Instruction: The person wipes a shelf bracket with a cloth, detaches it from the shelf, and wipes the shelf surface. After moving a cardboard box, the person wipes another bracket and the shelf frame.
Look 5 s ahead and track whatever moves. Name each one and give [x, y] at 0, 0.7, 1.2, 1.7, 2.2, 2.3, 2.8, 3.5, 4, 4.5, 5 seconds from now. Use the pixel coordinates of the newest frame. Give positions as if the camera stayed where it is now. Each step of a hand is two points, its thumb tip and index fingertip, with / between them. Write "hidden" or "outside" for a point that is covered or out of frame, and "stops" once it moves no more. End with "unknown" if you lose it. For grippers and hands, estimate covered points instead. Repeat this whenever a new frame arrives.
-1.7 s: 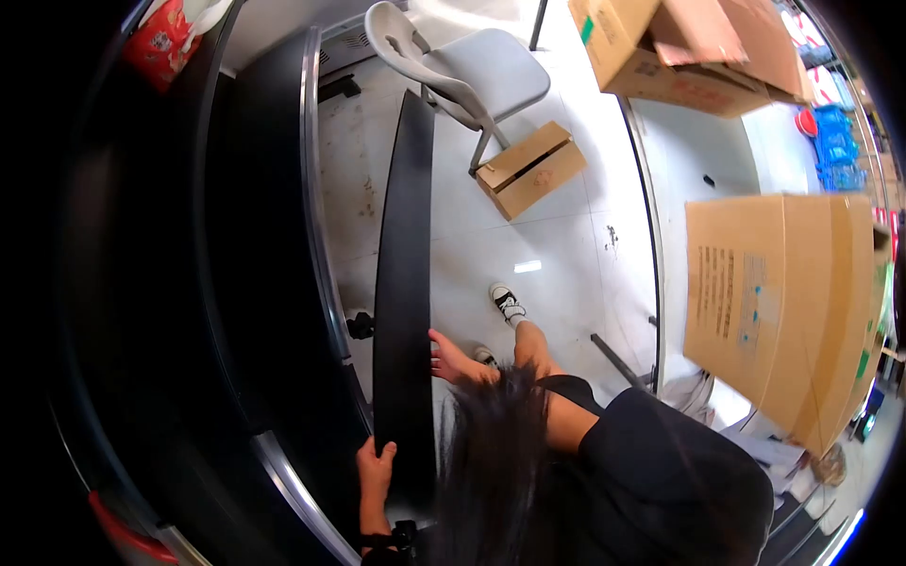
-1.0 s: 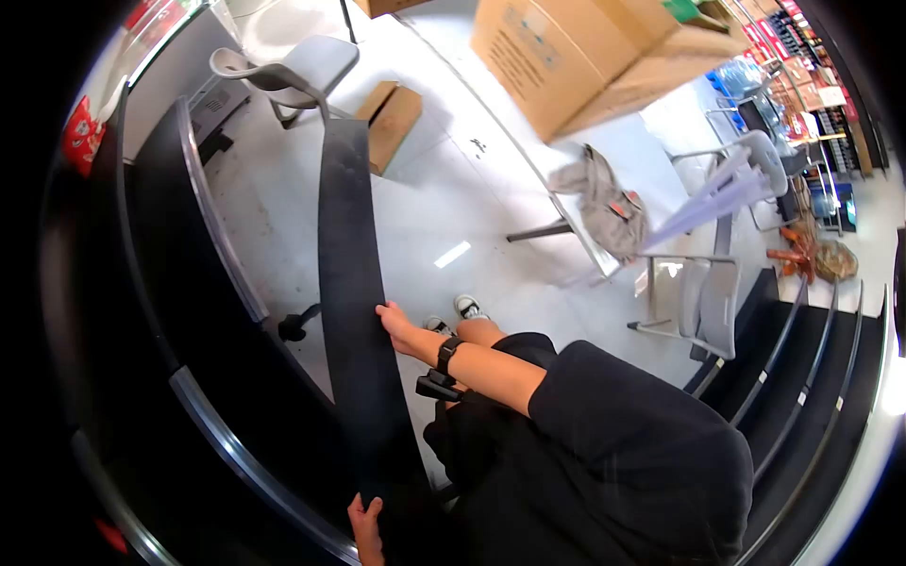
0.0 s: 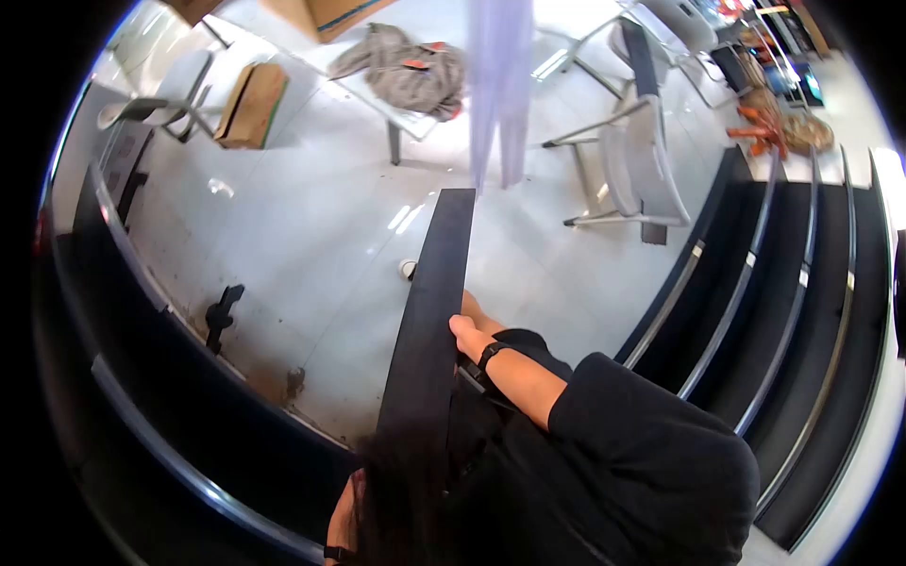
long black shelf panel: [420, 371] [532, 392] [586, 383] [715, 308] [729, 189] [716, 168] [676, 129] [650, 147] [645, 140] stops
left hand: [369, 470]/[373, 461] [477, 456]/[477, 452] [542, 409]/[537, 407] [698, 320]/[696, 315] [720, 239]/[717, 235] [712, 225]/[710, 221] [666, 183]/[662, 183] [637, 193]/[629, 193] [700, 203]/[695, 200] [650, 290]/[637, 288] [663, 381]/[639, 374]
right hand: [450, 314]/[446, 320] [538, 344]/[529, 344] [602, 361]/[594, 359] [716, 329]/[699, 313] [731, 252]/[725, 256] [728, 235]/[721, 239] [688, 193]/[685, 197] [669, 205]/[663, 210] [714, 202]/[701, 198] [728, 248]/[709, 247] [626, 302]/[612, 306]

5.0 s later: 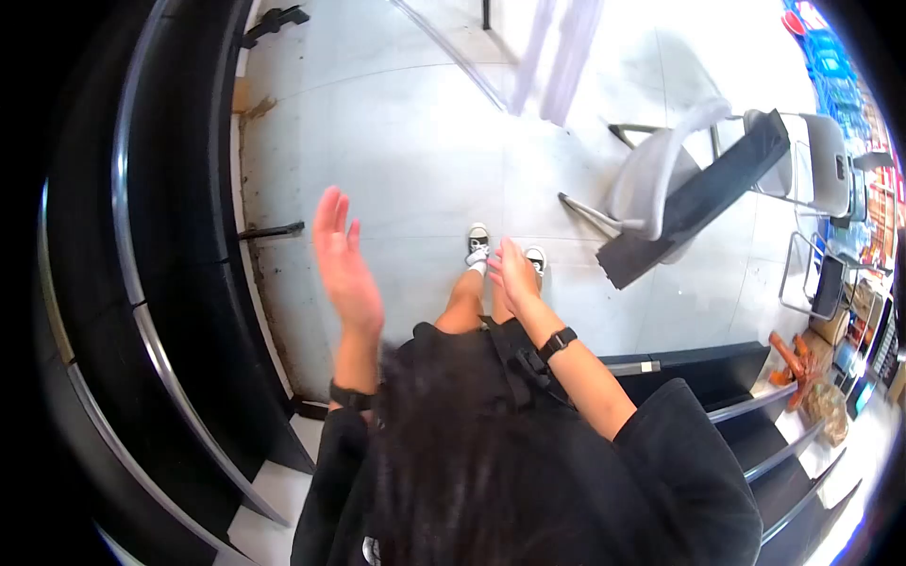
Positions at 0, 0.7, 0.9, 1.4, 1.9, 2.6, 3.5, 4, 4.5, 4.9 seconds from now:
dark gray cloth: [272, 20] [272, 20] [272, 20] [272, 20] [272, 20] [270, 12] [285, 30] [259, 35] [249, 47] [242, 67]
left hand: [374, 228]/[368, 187] [231, 27]/[262, 13] outside [268, 32]/[271, 29] [282, 12]/[273, 21] [264, 13]/[258, 14] [271, 32]/[272, 35] [254, 37]/[245, 35] [242, 45]/[249, 36] [235, 65]/[240, 53]
right hand: [503, 228]/[492, 231] [316, 30]/[323, 6] outside/[340, 0] outside outside outside [285, 22]/[284, 26] [267, 35]/[272, 27] [289, 31]/[292, 30] [290, 30]/[292, 31]

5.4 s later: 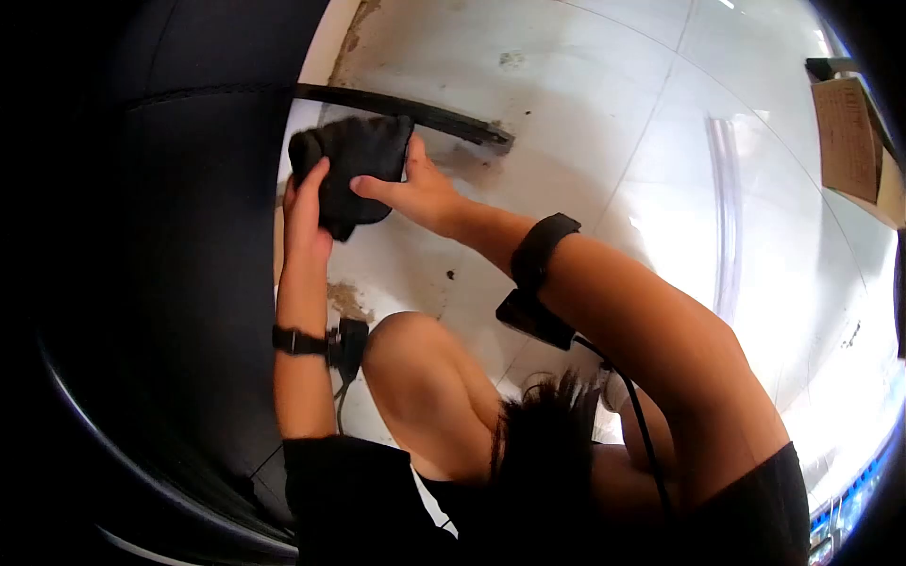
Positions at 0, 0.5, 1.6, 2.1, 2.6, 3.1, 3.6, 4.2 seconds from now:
dark gray cloth: [351, 167] [457, 220] [443, 157] [527, 173] [501, 204] [474, 213] [486, 183] [406, 154]
left hand: [325, 153]/[319, 150] [393, 183]/[435, 181] [407, 115]/[390, 121] [501, 152]/[473, 153] [456, 184]/[454, 184] [408, 190]/[402, 188] [432, 132]/[407, 134] [360, 111]/[356, 113]
right hand: [365, 184]/[411, 140] [476, 201]/[491, 178] [482, 150]/[469, 159] [555, 191]/[544, 193] [520, 178]/[519, 176] [495, 193]/[491, 188] [493, 187]/[490, 194] [438, 146]/[439, 156]

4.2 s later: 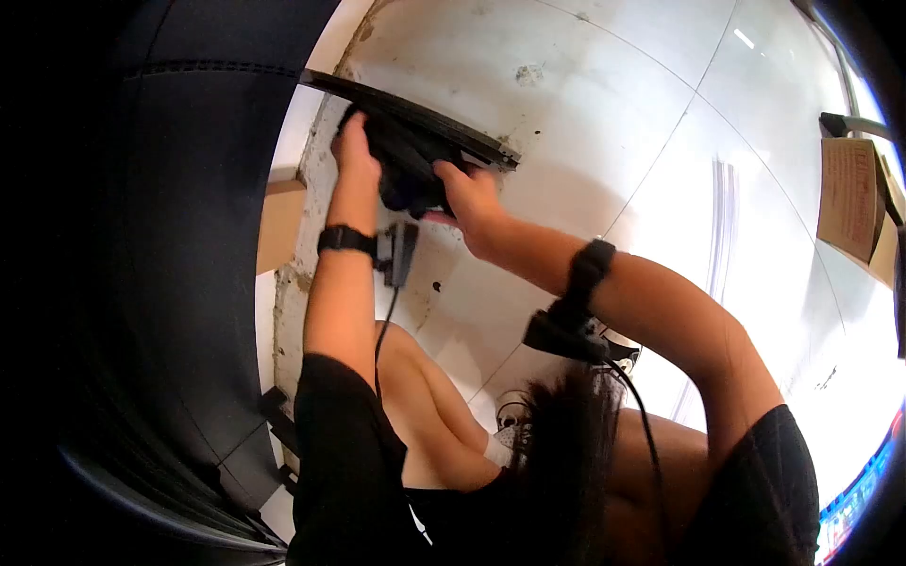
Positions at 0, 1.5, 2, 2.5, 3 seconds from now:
dark gray cloth: [406, 160] [518, 225] [527, 160] [554, 187] [583, 196]
left hand: [365, 109]/[361, 110] [470, 200]/[484, 189] [504, 204]/[508, 200] [520, 205]/[510, 204] [565, 232]/[567, 230]
right hand: [440, 160]/[440, 169] [562, 228]/[555, 214] [473, 109]/[480, 94] [517, 148]/[502, 131] [527, 154]/[520, 140]

